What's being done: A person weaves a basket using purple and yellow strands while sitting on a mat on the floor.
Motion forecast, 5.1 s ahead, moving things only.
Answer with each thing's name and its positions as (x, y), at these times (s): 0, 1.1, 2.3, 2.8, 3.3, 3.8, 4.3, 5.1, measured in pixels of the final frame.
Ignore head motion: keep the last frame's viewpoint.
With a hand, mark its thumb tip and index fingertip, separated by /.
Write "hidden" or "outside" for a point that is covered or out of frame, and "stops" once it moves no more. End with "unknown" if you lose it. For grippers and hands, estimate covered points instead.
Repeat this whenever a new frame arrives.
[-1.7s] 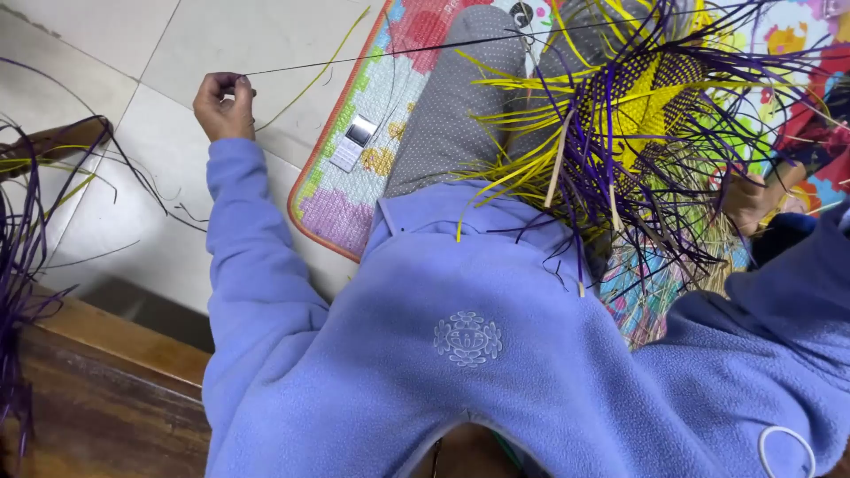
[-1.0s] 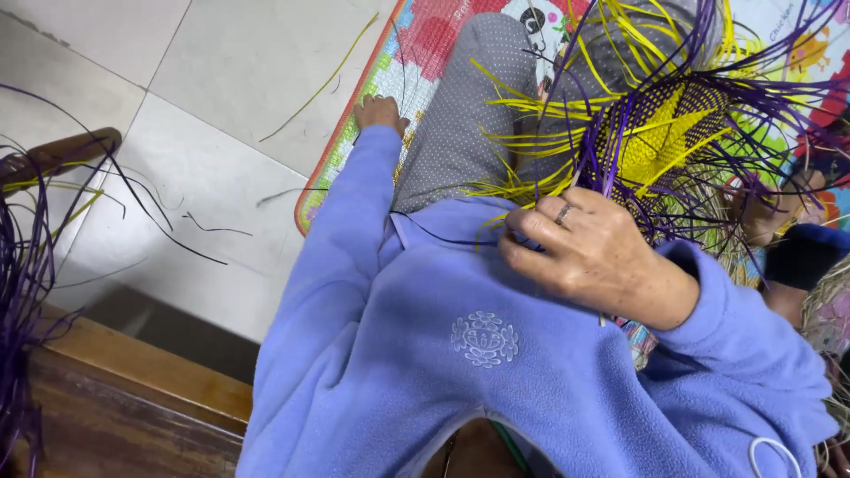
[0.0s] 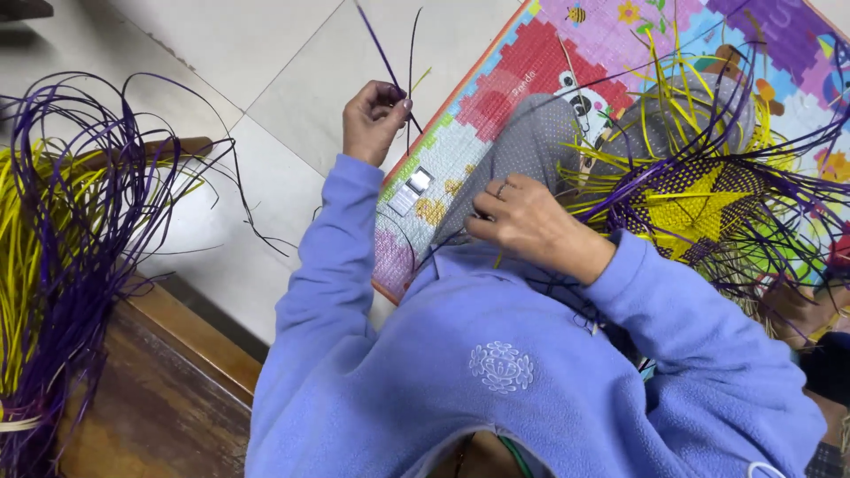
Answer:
purple and yellow woven basket: (688, 210) (688, 210) (720, 222) (693, 221) (673, 229) (706, 227) (706, 242) (694, 225)
long purple strand: (414, 126) (579, 156) (678, 185) (631, 160) (642, 119) (711, 188) (772, 174) (737, 144)
thin dark purple strand: (413, 53) (491, 291) (423, 101) stops
left hand: (407, 106)/(399, 97) (434, 159)/(527, 171) (662, 209)/(673, 187) (578, 150)/(575, 151) (557, 64)/(559, 61) (703, 188)/(701, 184) (723, 184)/(728, 188) (598, 114)/(605, 116)
right hand: (480, 225)/(480, 220) (635, 178)/(637, 173) (705, 217)/(707, 211) (731, 194)/(738, 190) (726, 187)/(725, 182) (723, 200)/(723, 192) (845, 172)/(815, 159) outside

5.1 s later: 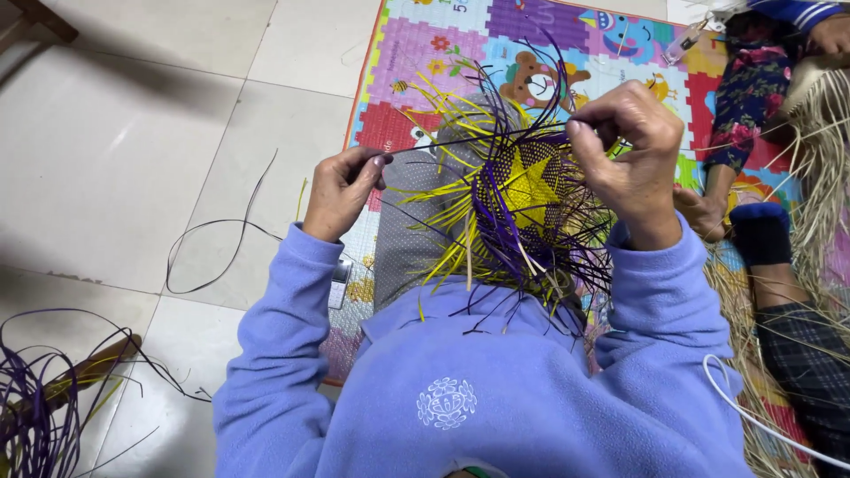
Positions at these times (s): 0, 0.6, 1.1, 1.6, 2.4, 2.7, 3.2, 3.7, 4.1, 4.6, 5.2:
purple and yellow woven basket: (529, 193) (529, 193) (529, 193) (529, 193) (529, 193) (529, 193) (529, 193) (529, 193) (529, 193) (565, 219) (556, 220)
long purple strand: (471, 138) (455, 146) (458, 182) (439, 164) (446, 198) (475, 179) (473, 180) (481, 210) (534, 221) (508, 207) (536, 224)
left hand: (381, 162)/(390, 160) (377, 148)/(376, 132) (453, 186)/(456, 182) (378, 164)/(378, 160) (432, 208)/(436, 222) (442, 216)/(438, 245) (439, 238)/(429, 262) (461, 232)/(451, 243) (500, 255)/(489, 259) (473, 219)/(472, 195) (520, 230)/(528, 214)
right hand: (576, 123)/(578, 125) (522, 152)/(522, 148) (461, 182)/(462, 176) (507, 163)/(508, 164) (450, 196)/(443, 187) (451, 207)/(447, 198) (539, 73)/(521, 62) (501, 217)/(484, 200) (598, 164)/(591, 161) (571, 205)/(572, 201) (542, 236)/(543, 224)

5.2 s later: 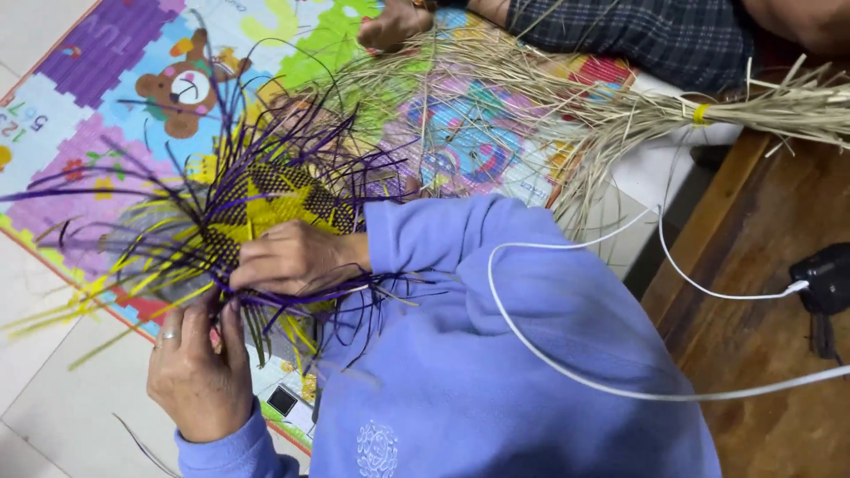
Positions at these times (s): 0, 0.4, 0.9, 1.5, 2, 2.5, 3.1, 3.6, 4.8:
purple and yellow woven basket: (276, 219) (267, 234) (257, 230) (237, 266) (231, 273) (221, 273) (229, 271) stops
long purple strand: (228, 285) (216, 300) (194, 335) hidden hidden hidden hidden hidden hidden
long yellow strand: hidden hidden hidden hidden hidden hidden (127, 383) (77, 435) (163, 353)
left hand: (225, 307)/(208, 294) (214, 315)/(205, 308) (192, 346)/(165, 335) (193, 346)/(193, 338) (197, 327)/(187, 325) (167, 349)/(162, 352) (68, 454)/(57, 462) outside (161, 383)/(182, 373)
right hand: (250, 281)/(232, 280) (240, 298)/(225, 292) (191, 327)/(185, 319) (95, 353)/(74, 359) (102, 337)/(74, 329) (129, 420)/(64, 385) (172, 335)/(168, 336) (175, 324)/(153, 330) (140, 360)/(140, 354)

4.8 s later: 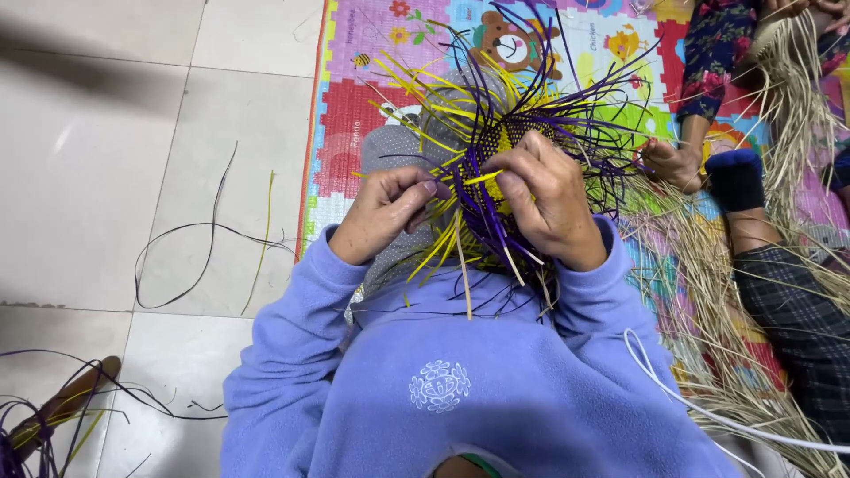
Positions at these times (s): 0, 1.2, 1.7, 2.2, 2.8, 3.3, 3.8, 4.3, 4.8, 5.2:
purple and yellow woven basket: (511, 179) (516, 178) (514, 175) (515, 174) (517, 175) (521, 175) (519, 176) (469, 176) (504, 166) (489, 164)
long yellow strand: (478, 178) (464, 190) (470, 195) (463, 198) hidden hidden hidden hidden hidden hidden
left hand: (432, 187)/(441, 197) (450, 192)/(458, 217) (453, 203)/(455, 212) (442, 193)/(448, 211) (455, 198)/(447, 216) (460, 178)/(451, 196) (472, 152)/(461, 148) (401, 193)/(396, 197) (446, 199)/(446, 196) (431, 207)/(431, 198)
right hand: (504, 172)/(483, 165) (476, 179)/(471, 174) (486, 185)/(477, 181) (483, 189)/(483, 185) (479, 187)/(475, 165) (492, 179)/(494, 173) (498, 160)/(496, 157) (437, 189)/(432, 189) (485, 175)/(475, 157) (469, 180)/(463, 170)

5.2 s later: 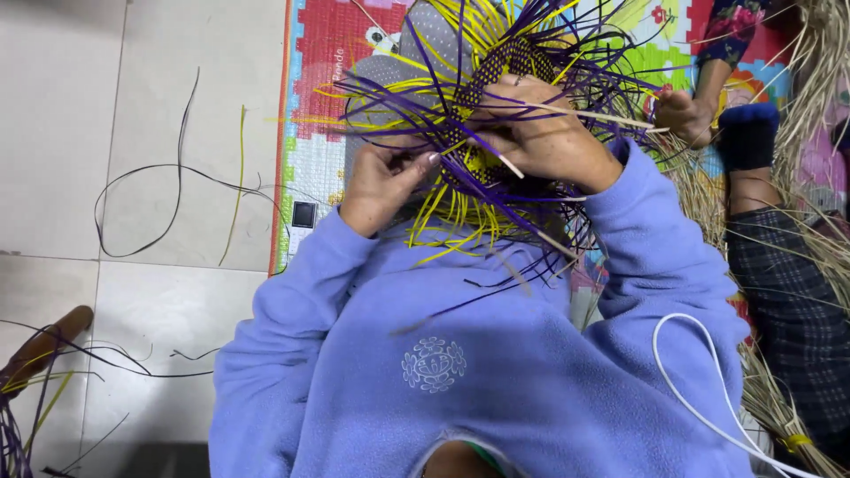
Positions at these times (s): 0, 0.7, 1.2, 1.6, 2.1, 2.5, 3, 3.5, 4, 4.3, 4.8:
purple and yellow woven basket: (502, 117) (497, 116) (501, 115) (499, 114) (499, 120) (499, 120) (510, 113) (502, 121) (481, 113) (477, 110) (489, 106)
white keypad mobile phone: (301, 226) (301, 226) (301, 226) (301, 226) (301, 226) (301, 226) (301, 226) (301, 226) (301, 226) (292, 218) (280, 192)
left hand: (432, 163)/(432, 153) (424, 155)/(429, 152) (432, 158)/(434, 152) (431, 155)/(432, 146) (426, 151)/(433, 153) (330, 144)/(388, 139) (448, 170)/(464, 107) (188, 118)/(186, 108) (294, 230)/(269, 217) (304, 231)/(276, 224) (294, 195)/(281, 183)
right hand: (479, 135)/(473, 123) (469, 134)/(468, 121) (457, 130)/(459, 118) (461, 140)/(464, 127) (458, 141)/(461, 136) (448, 153)/(448, 150) (464, 142)/(474, 134) (476, 131)/(477, 124) (452, 127)/(457, 121) (456, 121)/(464, 117) (458, 124)/(466, 120)

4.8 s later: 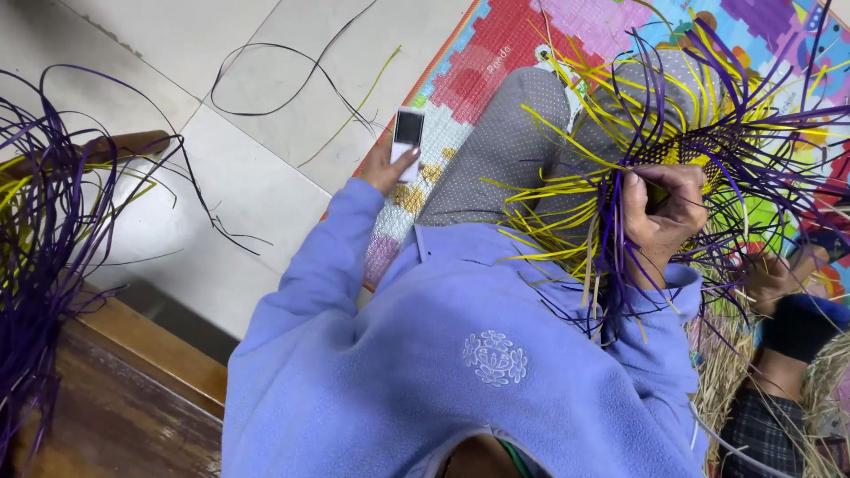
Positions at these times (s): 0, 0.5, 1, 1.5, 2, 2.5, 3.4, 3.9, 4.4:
white keypad mobile phone: (406, 145) (428, 131) (435, 138) stops
left hand: (415, 154)/(406, 137) (440, 159)/(432, 113) (446, 162)/(438, 139) stops

